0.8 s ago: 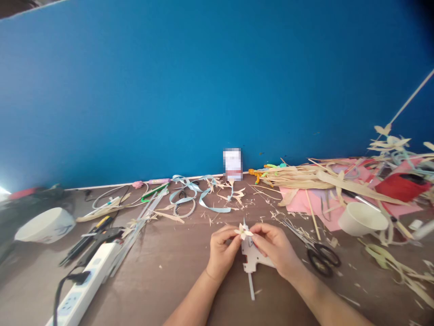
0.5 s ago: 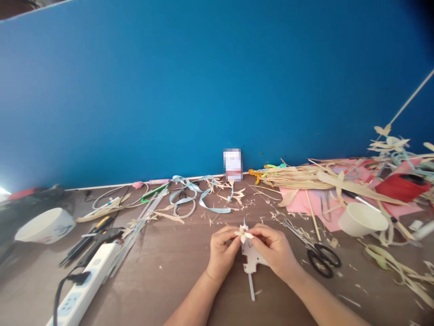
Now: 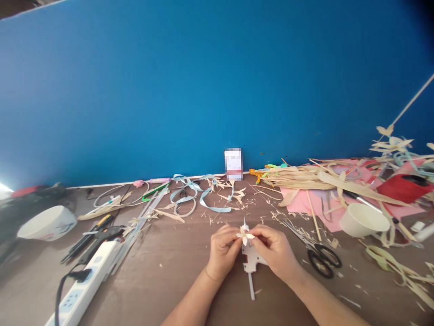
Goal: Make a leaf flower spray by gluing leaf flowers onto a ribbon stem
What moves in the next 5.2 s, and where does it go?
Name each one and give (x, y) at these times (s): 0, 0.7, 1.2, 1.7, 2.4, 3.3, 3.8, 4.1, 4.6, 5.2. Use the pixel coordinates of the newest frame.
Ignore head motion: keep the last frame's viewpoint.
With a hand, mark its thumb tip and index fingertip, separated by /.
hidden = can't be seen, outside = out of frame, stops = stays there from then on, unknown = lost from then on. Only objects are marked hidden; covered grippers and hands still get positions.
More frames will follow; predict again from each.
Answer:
small cream leaf flower: (245, 236) (246, 235) (246, 236) (240, 225) (242, 228) (243, 234) (244, 239) (243, 236) (242, 236) (248, 239)
right hand: (249, 237)/(246, 241) (250, 238)/(244, 239) (250, 239)/(246, 243) (252, 236)/(244, 229) (247, 234)/(248, 241) (246, 237)/(246, 242) (246, 237)/(246, 244) (246, 238)/(247, 239) (247, 239)/(249, 238) (250, 240)/(255, 244)

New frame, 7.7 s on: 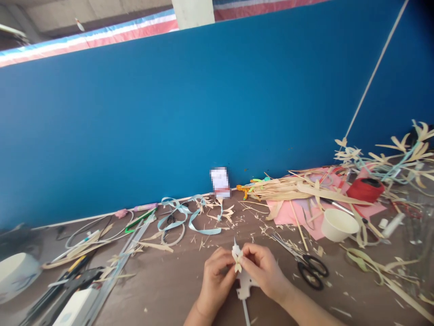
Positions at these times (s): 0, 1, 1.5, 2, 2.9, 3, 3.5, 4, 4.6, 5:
left hand: (240, 265)/(242, 267) (234, 258)/(238, 259) (236, 261)/(240, 262) (235, 259)/(237, 264) (239, 263)/(243, 268) (239, 263)/(243, 270) (240, 265)/(244, 273) (241, 265)/(245, 269) (237, 262)/(242, 264) (232, 259)/(237, 260)
right hand: (237, 256)/(245, 267) (236, 259)/(243, 268) (238, 257)/(247, 267) (238, 258)/(247, 269) (239, 254)/(247, 264) (240, 254)/(248, 263) (241, 254)/(249, 262) (238, 256)/(240, 259) (239, 252)/(243, 256) (238, 260)/(239, 269)

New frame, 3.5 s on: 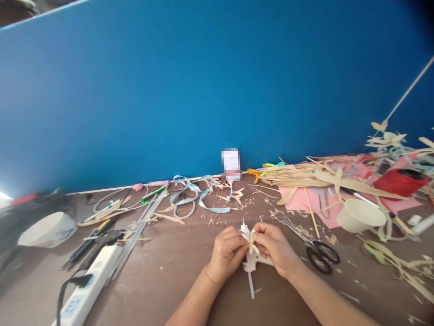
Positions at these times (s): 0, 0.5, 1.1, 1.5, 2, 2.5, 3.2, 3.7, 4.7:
small cream leaf flower: (252, 244) (251, 243) (248, 240) (245, 235) (247, 236) (244, 237) (236, 227) (244, 233) (240, 230)
left hand: (249, 243)/(252, 250) (250, 243)/(253, 247) (246, 240)/(250, 242) (241, 237)/(246, 238) (244, 238)/(248, 242) (246, 239)/(246, 244) (238, 230)/(238, 232) (244, 237)/(245, 242) (242, 233)/(245, 233)
right hand: (250, 233)/(257, 241) (248, 234)/(249, 237) (249, 231)/(252, 235) (247, 238)/(248, 246) (247, 239)/(252, 247) (249, 241)/(259, 250) (252, 236)/(255, 242) (252, 240)/(248, 244) (256, 235)/(256, 236)

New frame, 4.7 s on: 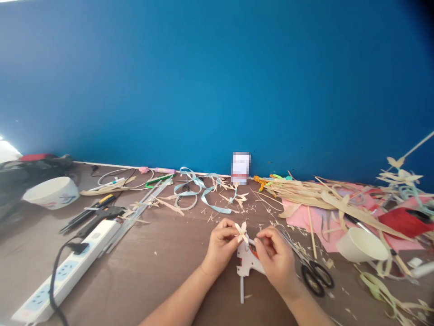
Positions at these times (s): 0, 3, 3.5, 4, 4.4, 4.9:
small cream leaf flower: (242, 233) (274, 217) (273, 219) (273, 220) (255, 222) (250, 222)
leaf flower spray with blue ribbon stem: (235, 197) (235, 197) (236, 189) (228, 192) (242, 210) (244, 216)
left hand: (244, 236)/(246, 237) (236, 208)/(231, 203) (229, 194)/(228, 196) (236, 205)/(232, 208) (250, 225)/(251, 228) (250, 230)/(248, 235)
right hand: (258, 242)/(258, 242) (273, 226)/(273, 230) unknown

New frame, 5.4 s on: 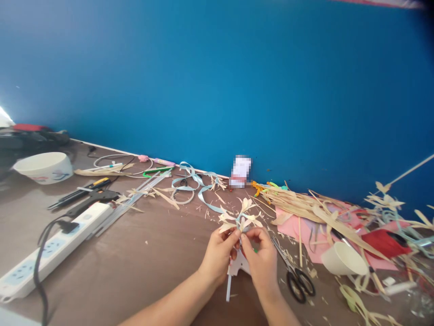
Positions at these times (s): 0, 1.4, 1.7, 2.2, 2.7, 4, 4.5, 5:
small cream leaf flower: (244, 224) (224, 213) (225, 213) (233, 220) (236, 224) (243, 228) stops
leaf flower spray with blue ribbon stem: (240, 216) (218, 199) (221, 202) (231, 212) (234, 216) (238, 219) stops
white hot glue gun: (238, 263) (236, 258) (248, 256) (248, 254) (273, 257) (256, 270) (256, 272) (254, 269)
left hand: (242, 229)/(240, 235) (220, 214)/(219, 215) (223, 218)/(223, 219) (233, 228)/(231, 227) (235, 232)/(233, 231) (238, 233)/(238, 234) stops
right hand: (244, 236)/(247, 238) (247, 276)/(242, 253) (256, 269)/(250, 251) (253, 269)/(249, 253) (270, 268)/(262, 261) (267, 279)/(256, 262) (283, 280)/(259, 264) (278, 277)/(257, 261)

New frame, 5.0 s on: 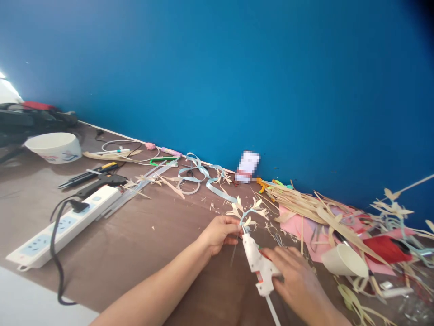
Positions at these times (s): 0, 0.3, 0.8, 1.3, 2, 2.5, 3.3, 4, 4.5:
white hot glue gun: (258, 262) (259, 262) (260, 260) (258, 258) (259, 263) (259, 264) (267, 257) stops
right hand: (281, 271)/(261, 254) (283, 271)/(263, 253) (270, 268)/(261, 252) (273, 267)/(260, 250) (277, 272)/(261, 254) (278, 274)/(261, 255) (266, 269)/(262, 258) (263, 265)/(260, 257) (262, 265)/(260, 257)

